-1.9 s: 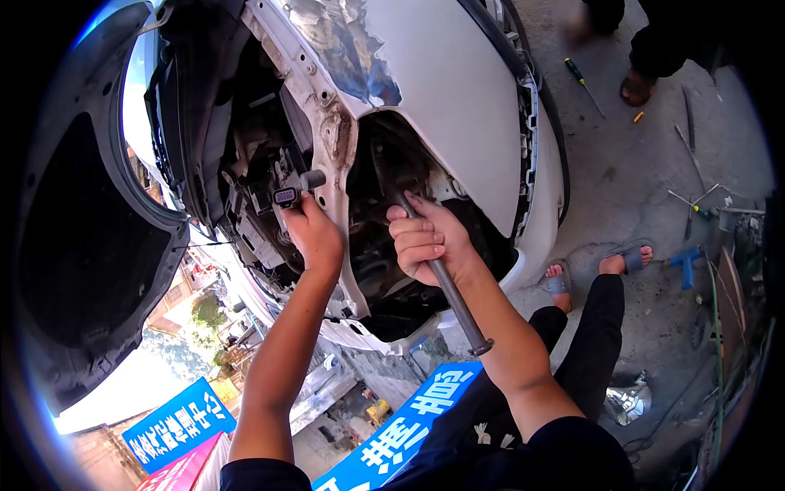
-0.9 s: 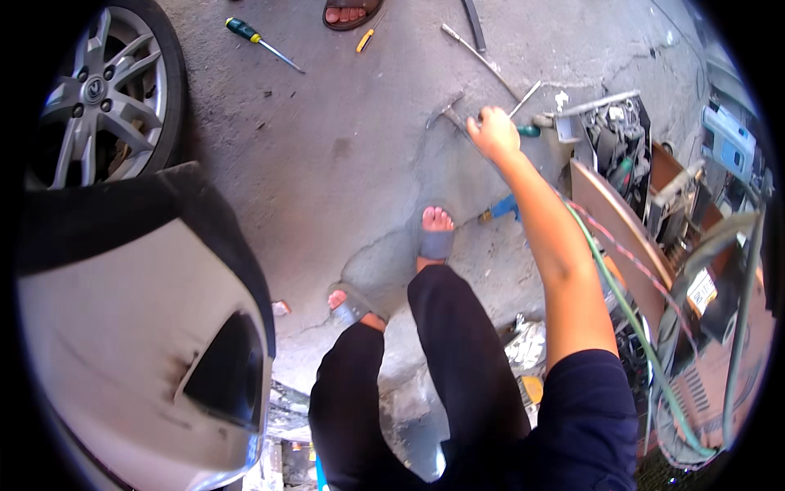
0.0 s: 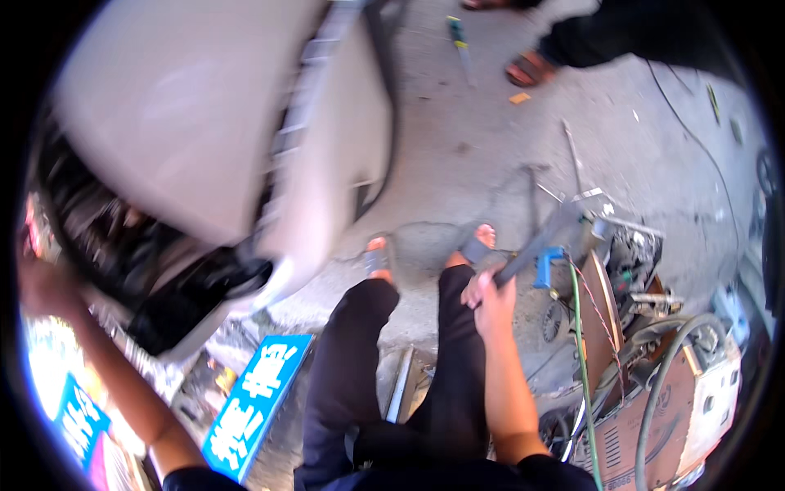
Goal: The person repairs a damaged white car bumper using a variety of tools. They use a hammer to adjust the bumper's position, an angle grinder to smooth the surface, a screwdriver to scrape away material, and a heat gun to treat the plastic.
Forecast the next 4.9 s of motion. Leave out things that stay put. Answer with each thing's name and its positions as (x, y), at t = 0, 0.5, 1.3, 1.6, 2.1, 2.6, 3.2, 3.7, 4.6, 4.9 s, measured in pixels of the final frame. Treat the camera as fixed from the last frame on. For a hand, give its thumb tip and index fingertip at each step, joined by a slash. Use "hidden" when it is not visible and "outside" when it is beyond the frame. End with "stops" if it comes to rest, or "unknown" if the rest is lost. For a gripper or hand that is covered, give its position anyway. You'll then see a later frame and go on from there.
flat curved steel pry bar: (531, 252) (59, 277) (112, 168) (147, 136) (99, 95) (77, 122) (83, 212) (117, 311) outside outside
wiring harness with black connector: hidden hidden hidden hidden hidden (66, 217) hidden hidden (251, 120) (263, 104)
left hand: (71, 227)/(76, 227) (123, 302)/(111, 257) unknown
right hand: (492, 265)/(490, 273) (151, 278)/(159, 278) (123, 171)/(134, 215) (123, 160)/(142, 151) (88, 128)/(101, 118) (119, 118)/(140, 106) (169, 137)/(174, 135) (212, 278)/(223, 283) (244, 470)/(267, 469) outside

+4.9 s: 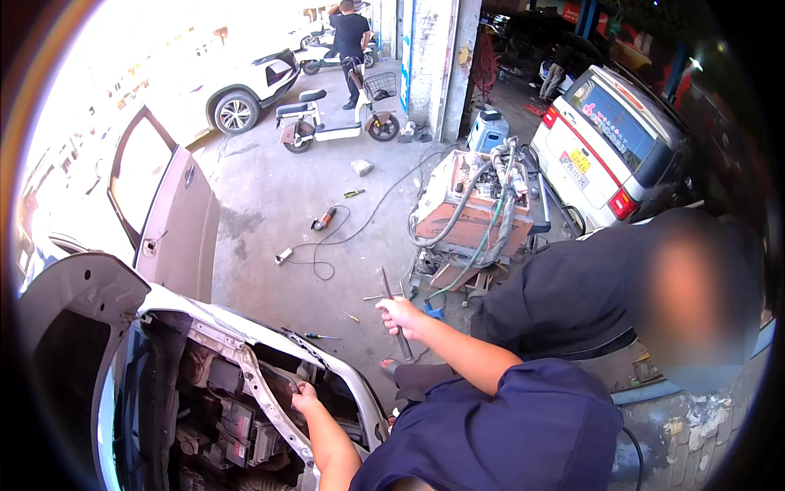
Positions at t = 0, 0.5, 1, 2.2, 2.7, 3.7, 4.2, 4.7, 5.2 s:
flat curved steel pry bar: (395, 314) (402, 288) (324, 294) (317, 299) (316, 310) (325, 318) (330, 311) (338, 301) (341, 301)
wiring harness with black connector: (294, 388) (283, 394) (299, 408) hidden hidden hidden (297, 370) (293, 399) (287, 388)
left hand: (291, 391)/(287, 385) (276, 400)/(273, 394) (291, 410)/(290, 408) (272, 382)/(271, 389) (278, 391)/(276, 386) (268, 392)/(260, 377) (295, 387)/(293, 378) (296, 408)/(295, 405) (271, 398)/(269, 396)
right hand: (377, 306)/(383, 309) (387, 277)/(393, 281) (330, 295)/(335, 291) (322, 304)/(328, 293) (319, 315)/(326, 306) (327, 323)/(334, 313) (332, 317)/(339, 308) (339, 305)/(344, 297) (343, 305)/(347, 296)

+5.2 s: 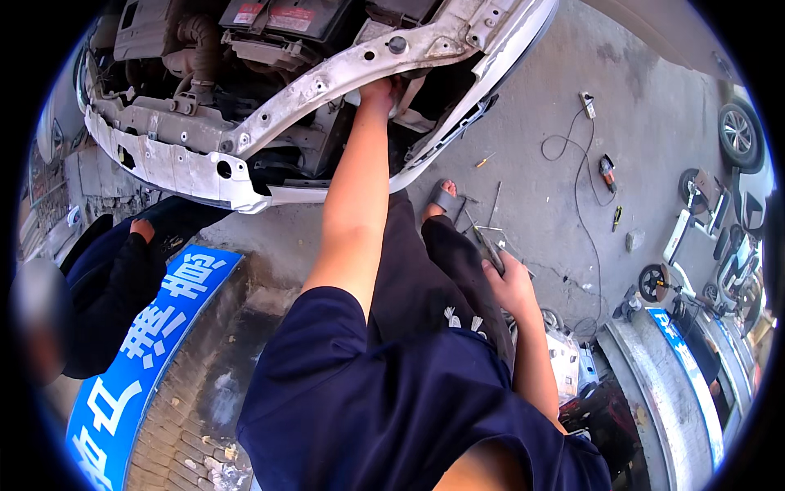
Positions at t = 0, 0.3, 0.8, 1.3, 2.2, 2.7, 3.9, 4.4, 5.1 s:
flat curved steel pry bar: (494, 257) (484, 252) (490, 241) (474, 237) (393, 129) (396, 61) (392, 62) (385, 61) (374, 69)
left hand: (382, 59)/(387, 54) (397, 37)/(401, 32) (377, 51)/(390, 43) (354, 58)/(372, 49) (393, 53)/(443, 17) stops
right hand: (486, 263)/(497, 265) (480, 262)/(490, 265) (481, 254)/(493, 258) (468, 247)/(479, 249) (394, 121)/(378, 126) (417, 65)/(391, 54) (412, 64)/(388, 57) (405, 62)/(384, 55) (394, 69)/(383, 52)

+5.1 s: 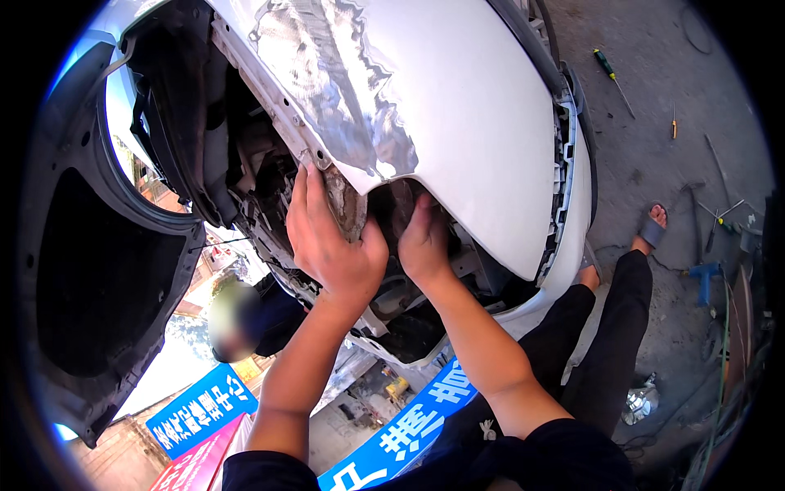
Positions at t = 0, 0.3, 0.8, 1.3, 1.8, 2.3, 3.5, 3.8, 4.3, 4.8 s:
flat curved steel pry bar: (402, 206) (389, 204) (391, 203) (394, 202) (416, 200) (436, 199) (756, 197) hidden hidden hidden
left hand: (356, 212)/(309, 162) (355, 211)/(309, 164) (355, 213)/(306, 168) (354, 213)/(308, 167) (355, 213)/(310, 164) (362, 207)/(318, 159) (406, 186)/(344, 144) (435, 213)/(412, 215) (508, 255)/(476, 271) unknown
right hand: (414, 190)/(402, 174) (397, 179)/(386, 170) (399, 182)/(387, 160) (401, 184)/(394, 174) (398, 186)/(396, 176) (428, 209)/(413, 235) (758, 194)/(761, 214) unknown

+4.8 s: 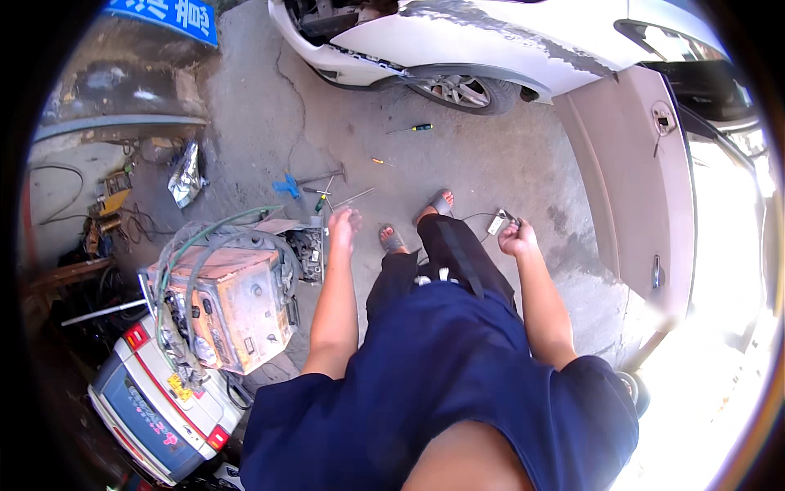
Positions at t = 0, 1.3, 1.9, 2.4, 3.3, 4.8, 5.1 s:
flat curved steel pry bar: (512, 221) (449, 185) (449, 185) (449, 185) hidden hidden hidden
orange and grey angle grinder: (460, 285) (460, 285) (460, 285) (465, 279) (470, 166) (412, 41) (414, 41)
left hand: (347, 209)/(346, 205) (371, 201)/(372, 200) (400, 240)/(404, 239) (408, 261)/(410, 262) (423, 208)/(427, 167) (438, 105)/(413, 81) (436, 106)/(410, 80)
right hand: (518, 217)/(517, 222) (465, 197)/(472, 197) (442, 322)/(447, 325) (449, 285)/(457, 287) (457, 179)/(470, 152) (402, 67)/(408, 60) (404, 69)/(407, 61)

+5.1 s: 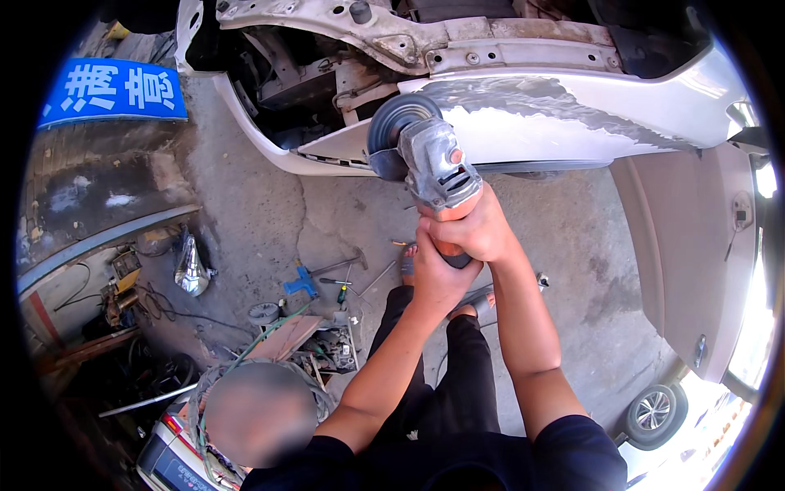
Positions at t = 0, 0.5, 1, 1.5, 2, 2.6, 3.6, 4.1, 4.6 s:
orange and grey angle grinder: (442, 180) (443, 184) (441, 188) (441, 185) (442, 189) (436, 183) (427, 187) (401, 202) (438, 189)
left hand: (481, 256)/(436, 213) (483, 263)/(446, 219) (489, 270)/(463, 223) (495, 270)/(462, 219) (494, 275)/(467, 219) (494, 275)/(470, 213) (487, 269)/(454, 226) (466, 287)/(442, 232) (480, 285)/(458, 230)
right hand: (429, 228)/(431, 203) (431, 226)/(434, 202) (432, 221)/(444, 196) (432, 219)/(443, 202) (426, 218)/(452, 195) (424, 216)/(453, 190) (426, 225)/(440, 197) (404, 236)/(425, 206) (435, 225)/(453, 200)

